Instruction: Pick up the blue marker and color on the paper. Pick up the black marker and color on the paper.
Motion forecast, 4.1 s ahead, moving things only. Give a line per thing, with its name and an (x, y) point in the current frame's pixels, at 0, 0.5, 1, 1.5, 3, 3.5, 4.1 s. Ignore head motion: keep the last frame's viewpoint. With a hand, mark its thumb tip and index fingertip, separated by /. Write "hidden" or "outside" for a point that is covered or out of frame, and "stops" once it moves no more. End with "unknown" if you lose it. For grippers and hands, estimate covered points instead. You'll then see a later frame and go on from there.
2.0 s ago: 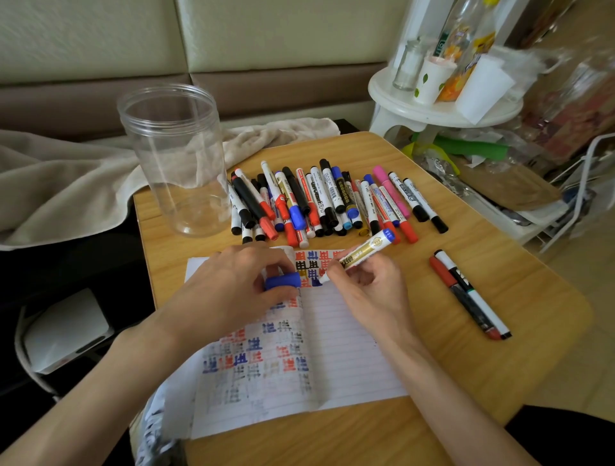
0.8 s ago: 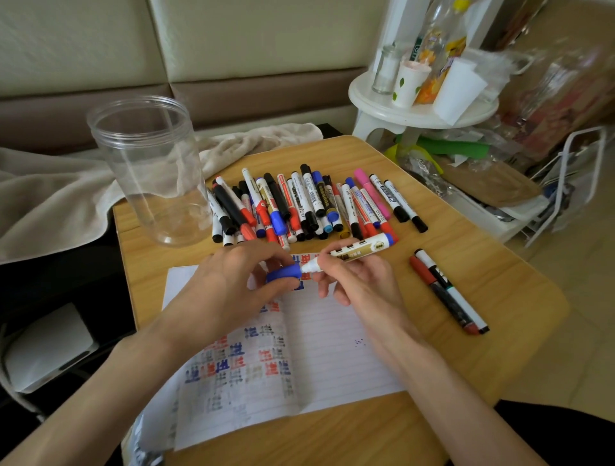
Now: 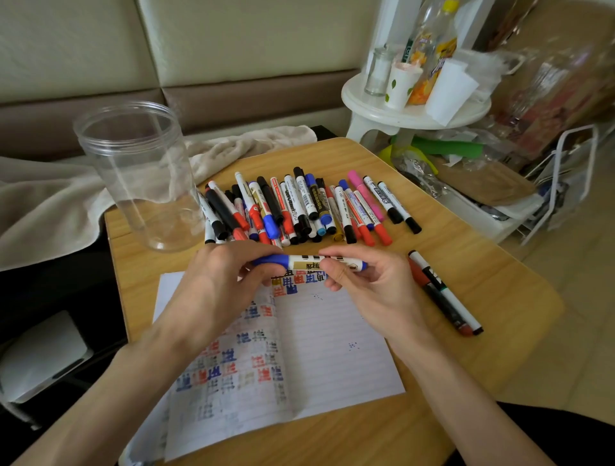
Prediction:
blue whiteboard marker with white barrel: (315, 262) (311, 265) (237, 187) (93, 88) (156, 199) stops
blue marker cap: (274, 261) (270, 262) (205, 154) (29, 38) (124, 185) stops
black whiteboard marker with white barrel: (398, 206) (398, 206) (398, 206) (398, 206) (398, 206) (414, 198) (279, 211)
black marker cap: (413, 226) (413, 226) (413, 226) (413, 226) hidden (426, 219) (308, 259)
left hand: (279, 267)/(287, 249) (277, 267)/(286, 254) (214, 165)/(207, 153) (36, 50)/outside (310, 230)/(323, 212) (324, 244)/(331, 229) (304, 244)/(307, 244)
right hand: (324, 266)/(323, 251) (318, 268)/(315, 251) (295, 245)/(299, 212) (286, 253)/(281, 229) (397, 219)/(404, 208) (421, 215)/(423, 219) (308, 271)/(309, 248)

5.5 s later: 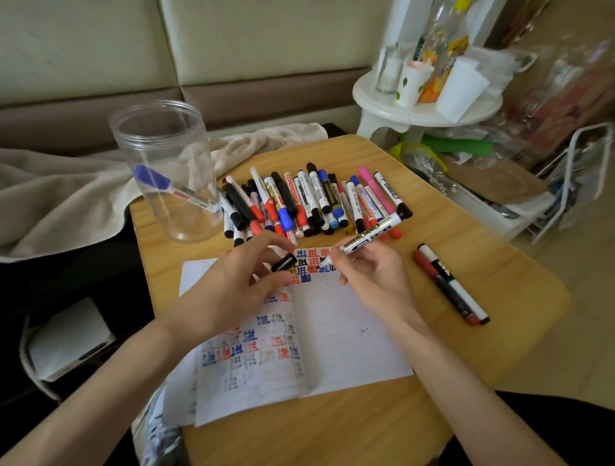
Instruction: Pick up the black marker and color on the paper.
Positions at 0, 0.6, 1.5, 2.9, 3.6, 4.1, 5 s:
black marker cap: (283, 263) (283, 265) (282, 265) (283, 264) (283, 263) (284, 263) (306, 265)
left hand: (293, 273)/(296, 255) (290, 272)/(291, 260) (289, 271)/(291, 261) (291, 271)/(292, 259) (294, 270)/(293, 261) (293, 270)/(293, 262) (309, 273)/(310, 261)
right hand: (331, 253)/(334, 252) (326, 259)/(330, 258) (325, 264)/(328, 262) (323, 261)/(329, 263) (326, 263)/(330, 264) (330, 261)/(334, 264) (330, 261)/(326, 255)

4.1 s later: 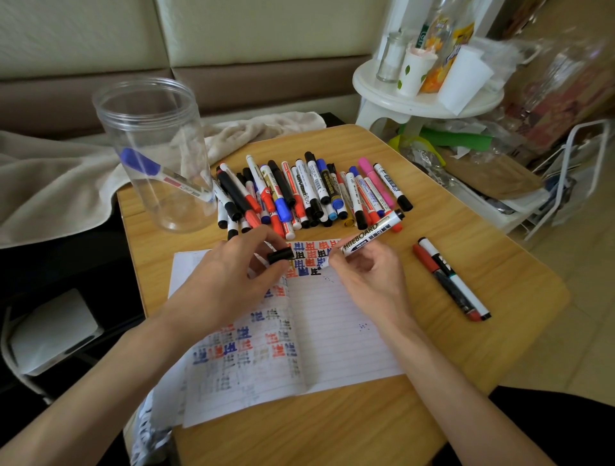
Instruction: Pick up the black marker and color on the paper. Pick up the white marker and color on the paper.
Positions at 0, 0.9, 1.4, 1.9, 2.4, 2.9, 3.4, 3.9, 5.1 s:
black whiteboard marker with white barrel: (366, 235) (363, 240) (336, 248) (329, 249) (212, 141) (105, 67) (179, 182) stops
black marker cap: (281, 256) (303, 258) (283, 246) (279, 243) (178, 91) outside (183, 140) stops
white marker with black ends: (390, 184) (390, 184) (390, 184) (390, 184) (390, 184) (390, 184) (390, 184) (390, 184) (326, 184)
black marker cap: (405, 203) (405, 203) (405, 203) (405, 203) (405, 203) (405, 203) (405, 203) hidden (353, 219)
left hand: (290, 262)/(291, 254) (307, 266)/(309, 254) (289, 249)/(298, 238) (287, 246)/(298, 234) (184, 96)/(184, 84) (43, 3)/outside (132, 87)/(127, 80) (270, 164)/(269, 140) (341, 224)/(348, 227)
right hand: (329, 254)/(333, 257) (330, 254)/(325, 248) (347, 253)/(343, 242) (336, 253)/(337, 241) (314, 226)/(317, 202) (304, 223)/(307, 202) (307, 222)/(308, 205) (371, 205)/(375, 193) (353, 233)/(359, 219)

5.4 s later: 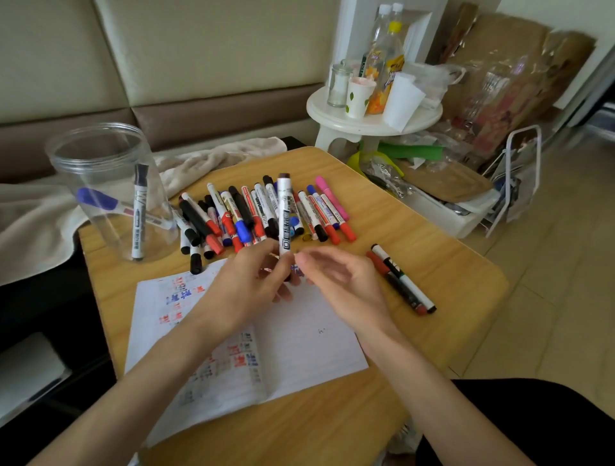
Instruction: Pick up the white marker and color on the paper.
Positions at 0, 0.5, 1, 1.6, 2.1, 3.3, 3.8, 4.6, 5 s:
white marker with black ends: (284, 219) (318, 260) (370, 245) (336, 253) (325, 249) (328, 252) (329, 253) (332, 251) (327, 253)
black marker cap: (287, 266) (270, 281) (245, 278) (255, 287) (232, 303) (246, 316) stops
left hand: (291, 255)/(295, 266) (287, 279)/(290, 300) (259, 277)/(263, 292) (269, 286)/(271, 285) (245, 305)/(254, 302) (257, 317)/(262, 315) (258, 317)/(264, 311) stops
right hand: (301, 259)/(299, 254) (296, 258)/(294, 281) (349, 239)/(341, 257) (307, 257)/(306, 259) (297, 253)/(299, 263) (297, 263)/(297, 264) (298, 264)/(298, 266) (301, 262)/(301, 264) (295, 262)/(295, 265)

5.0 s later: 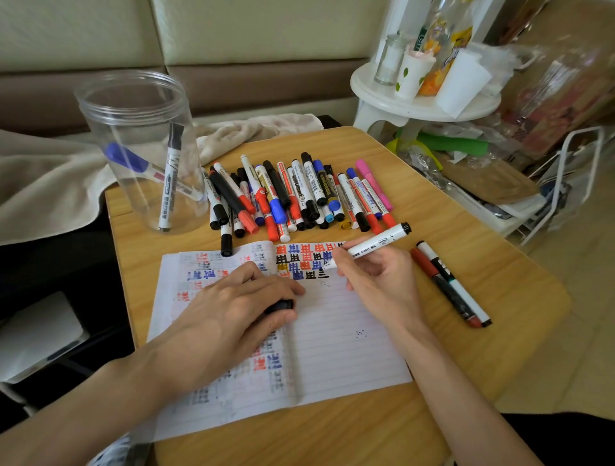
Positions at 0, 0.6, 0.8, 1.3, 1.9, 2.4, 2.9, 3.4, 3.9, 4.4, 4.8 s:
white marker with black ends: (370, 245) (368, 247) (371, 244) (371, 245) (373, 244) (391, 240) (375, 252) (355, 259) (336, 264) (317, 253) (266, 177)
black marker cap: (281, 306) (280, 306) (281, 306) (281, 306) (282, 306) (288, 283) (302, 265) (294, 252) (281, 251) (265, 239) (249, 127)
left hand: (295, 311)/(300, 302) (295, 311)/(300, 301) (295, 311)/(300, 302) (296, 312)/(298, 306) (295, 311)/(298, 303) (301, 284)/(307, 277) (327, 275)/(308, 257) (311, 258)/(315, 247) (292, 257)/(297, 248) (274, 249)/(277, 235) (206, 175)/(186, 149)
right hand: (335, 252)/(336, 256) (335, 256)/(336, 262) (339, 250)/(340, 256) (338, 252)/(340, 257) (338, 252)/(341, 257) (357, 245)/(357, 239) (339, 262)/(339, 253) (358, 257)/(336, 244) (333, 268)/(322, 249) (306, 262)/(301, 240) (246, 156)/(247, 133)

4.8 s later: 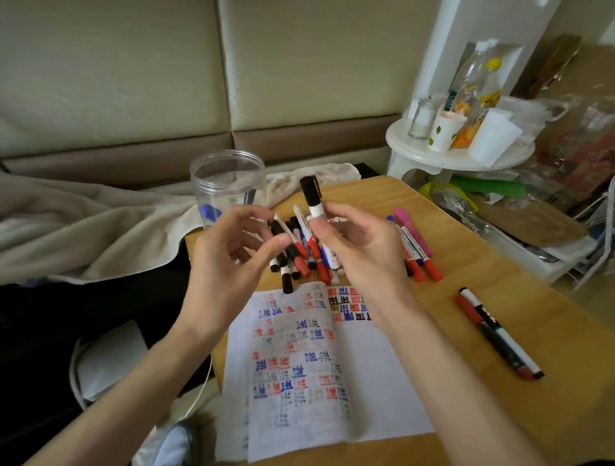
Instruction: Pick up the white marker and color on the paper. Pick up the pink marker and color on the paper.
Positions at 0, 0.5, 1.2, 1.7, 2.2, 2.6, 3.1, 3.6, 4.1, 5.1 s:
white marker with black ends: (323, 231) (266, 137) (237, 200) (239, 236) stops
black marker cap: (310, 190) (286, 85) (251, 181) (253, 216) stops
pink marker: (413, 231) (413, 231) (413, 231) (413, 231) (413, 231) (417, 229) (358, 249) (386, 297) (405, 294) (427, 297)
pink marker cap: (426, 249) (426, 249) (426, 249) (426, 249) (426, 249) (406, 259) (376, 274) (339, 303) (357, 302) (336, 318)
left hand: (287, 236)/(271, 214) (247, 216)/(169, 160) (242, 209)/(192, 171) (235, 201)/(191, 180) (370, 275)/(364, 258) (379, 278)/(376, 262) (362, 265)/(369, 265) (372, 311)/(369, 305) (382, 303)/(371, 312) (357, 328)/(352, 313)
right hand: (315, 218)/(315, 200) (264, 122)/(294, 75) (228, 174)/(226, 166) (382, 227)/(384, 214) (434, 248)/(439, 246) (434, 241)/(439, 244) (386, 291)/(382, 275) (389, 286)/(379, 283) (392, 290)/(383, 293) (402, 302)/(405, 298)

